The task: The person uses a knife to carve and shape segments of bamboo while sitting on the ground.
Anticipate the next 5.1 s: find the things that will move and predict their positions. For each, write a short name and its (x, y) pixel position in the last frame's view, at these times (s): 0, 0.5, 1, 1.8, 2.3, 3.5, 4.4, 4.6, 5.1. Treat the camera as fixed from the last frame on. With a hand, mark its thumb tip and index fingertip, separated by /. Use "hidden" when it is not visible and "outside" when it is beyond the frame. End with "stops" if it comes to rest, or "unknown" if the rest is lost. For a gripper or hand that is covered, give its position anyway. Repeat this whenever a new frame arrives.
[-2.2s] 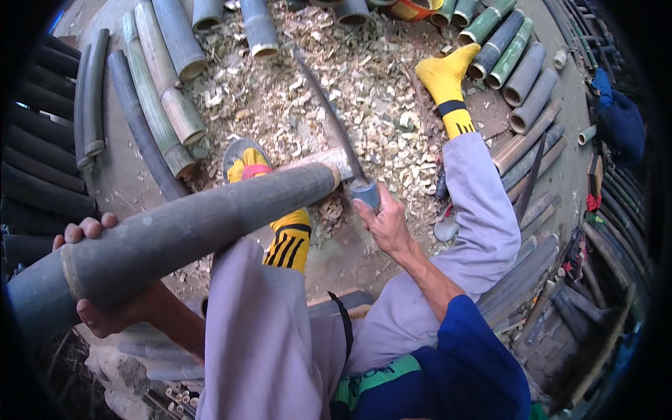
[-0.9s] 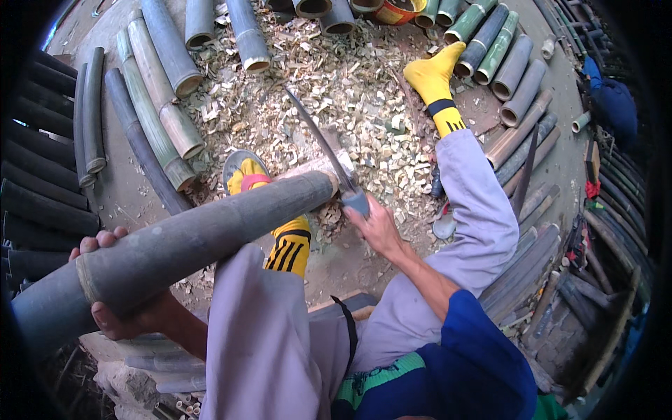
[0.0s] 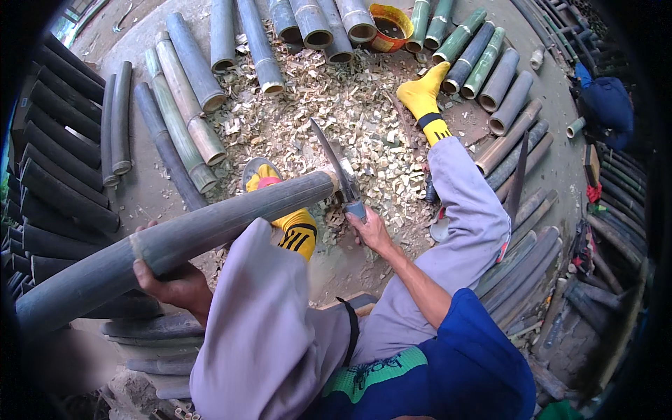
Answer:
thick dark gray bamboo segment: (158, 246) (149, 233) (130, 179) (268, 195) (280, 166) (172, 195) (206, 182) (203, 190) (203, 202)
machete with gray handle: (337, 171) (351, 179) (342, 181) (326, 137) (330, 94) (366, 180) (347, 164) (343, 144) (339, 141)
left hand: (135, 262)/(139, 228) (157, 242)/(148, 212) (210, 188)/(178, 161) (199, 253)/(194, 240) (201, 240)/(193, 228) (129, 184)/(133, 148) (163, 184)/(171, 162) (159, 195)/(155, 165) (164, 216)/(149, 179)
right hand: (350, 215)/(353, 213) (354, 226)/(357, 225) (355, 224)/(361, 221) (346, 210)/(358, 197) (342, 204)/(352, 190) (369, 251)/(382, 235) (355, 212)/(365, 200) (357, 207)/(368, 191) (354, 203)/(366, 188)

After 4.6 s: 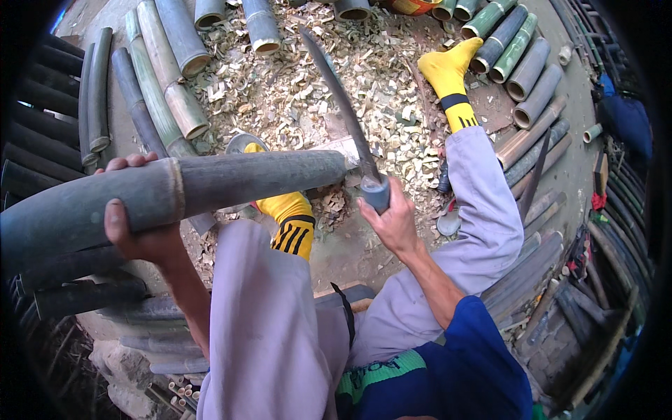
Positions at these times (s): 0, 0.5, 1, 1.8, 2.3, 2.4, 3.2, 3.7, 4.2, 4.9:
thick dark gray bamboo segment: (168, 191) (168, 206) (175, 210) (173, 201) (173, 208) (173, 207) (182, 202) (180, 204) stops
machete with gray handle: (351, 121) (346, 117) (361, 105) (419, 102) (402, 112) (347, 138) (359, 124) (350, 136) (352, 119) (401, 94)
left hand: (111, 210)/(109, 163) (122, 235)/(104, 183) (128, 250)/(103, 190) (100, 232)/(99, 188) (112, 252)/(98, 196) (113, 256)/(97, 195) (106, 226)/(104, 190) (107, 226)/(106, 186) (116, 246)/(104, 194) (106, 237)/(98, 194)
right hand: (362, 202)/(376, 182) (358, 196)/(374, 178) (360, 197)/(374, 180) (367, 189)/(384, 167) (365, 194)/(381, 176) (367, 197)/(377, 182) (378, 199)/(391, 179) (372, 195)/(384, 176) (370, 196)/(383, 176) (373, 199)/(391, 179)

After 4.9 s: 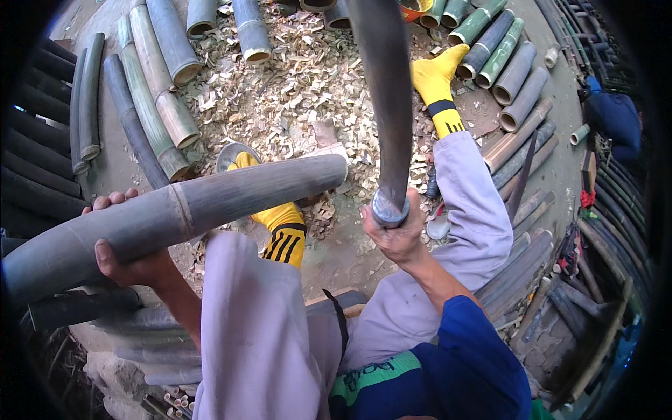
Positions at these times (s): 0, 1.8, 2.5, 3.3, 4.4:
machete with gray handle: (393, 105) (405, 118) (344, 143) (390, 126) (341, 147)
left hand: (106, 240)/(98, 197) (99, 252)/(84, 194) (96, 246)/(89, 198) (85, 261)/(79, 214) (87, 269)/(75, 219)

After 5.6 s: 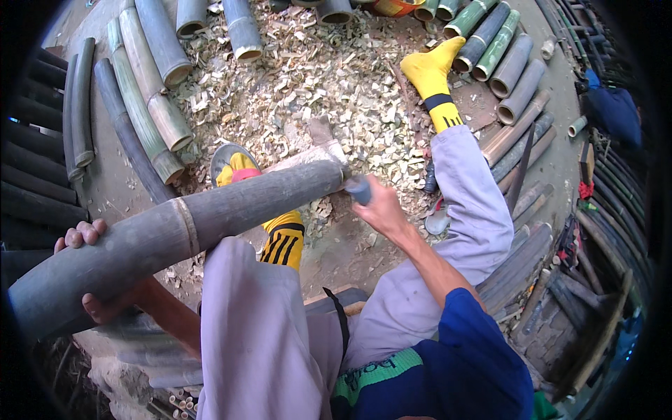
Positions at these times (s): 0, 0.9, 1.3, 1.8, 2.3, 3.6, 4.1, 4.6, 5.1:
thick dark gray bamboo segment: (178, 230) (80, 157) (110, 256) (284, 271) (278, 275) (267, 276) (266, 275) (263, 274) (248, 267)
machete with gray handle: (344, 173) (326, 147) (367, 161) (359, 186) (263, 293) (240, 296) (273, 245) (277, 242) (252, 304)
right hand: (357, 202)/(363, 185) (345, 203)/(355, 187) (366, 227)/(375, 216) (363, 242)/(374, 227) (330, 307)/(329, 290) (302, 299)/(308, 274) (311, 272)/(320, 251) (313, 273)/(315, 259) (298, 298)/(301, 286)

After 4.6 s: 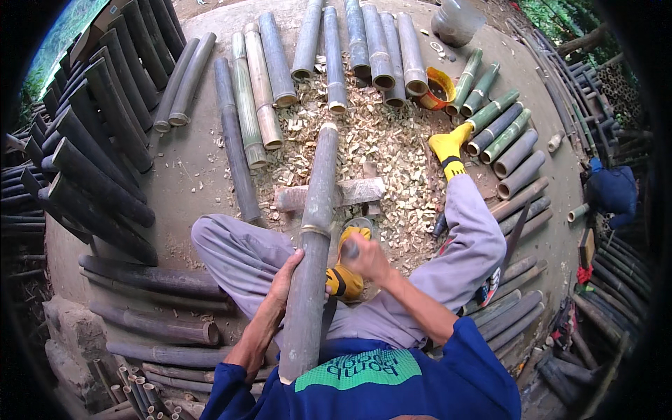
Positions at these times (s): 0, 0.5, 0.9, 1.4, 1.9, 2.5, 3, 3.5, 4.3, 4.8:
thick dark gray bamboo segment: (314, 237) (302, 232) stops
machete with gray handle: (328, 226) (291, 263) (295, 250) (297, 226) (299, 224) (319, 228) (303, 238) (316, 210) (294, 245) (319, 196)
left hand: (296, 250)/(322, 267) (275, 243)/(307, 258) (276, 243)/(305, 261) (275, 247)/(306, 260) (276, 250)/(307, 264) (282, 248)/(311, 262) (279, 250)/(311, 265) (279, 249)/(311, 255) stops
right hand: (345, 258)/(350, 246) (329, 272)/(335, 260) (331, 263)/(338, 248) (333, 254)/(340, 239) (333, 258)/(340, 245) (340, 249)/(343, 237) (339, 252)/(342, 240) (339, 240)/(343, 231) (335, 256)/(339, 246) (338, 236)/(344, 227)

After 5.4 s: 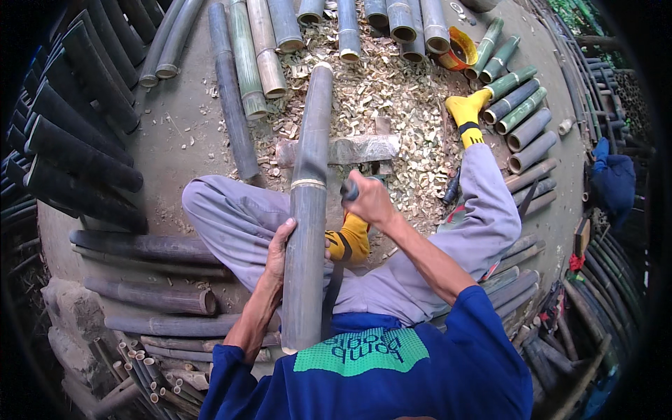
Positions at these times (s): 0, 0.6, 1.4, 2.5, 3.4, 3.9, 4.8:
thick dark gray bamboo segment: (308, 193) (306, 195) (306, 195) (309, 194) (443, 147) (535, 182) (502, 149)
machete with gray handle: (320, 173) (313, 187) (315, 184) (396, 162) (547, 231) stops
left hand: (285, 217)/(319, 230) (284, 221)/(314, 227) (285, 218)/(320, 225) (300, 240)/(312, 230) (425, 205)/(414, 176) (398, 178)/(395, 158) (325, 214)/(320, 207)
right hand: (343, 201)/(350, 191) (341, 213)/(346, 201) (345, 209)/(351, 198) (362, 196)/(378, 186) (381, 287)/(373, 240) (498, 253)/(481, 227) (466, 187)/(462, 181)

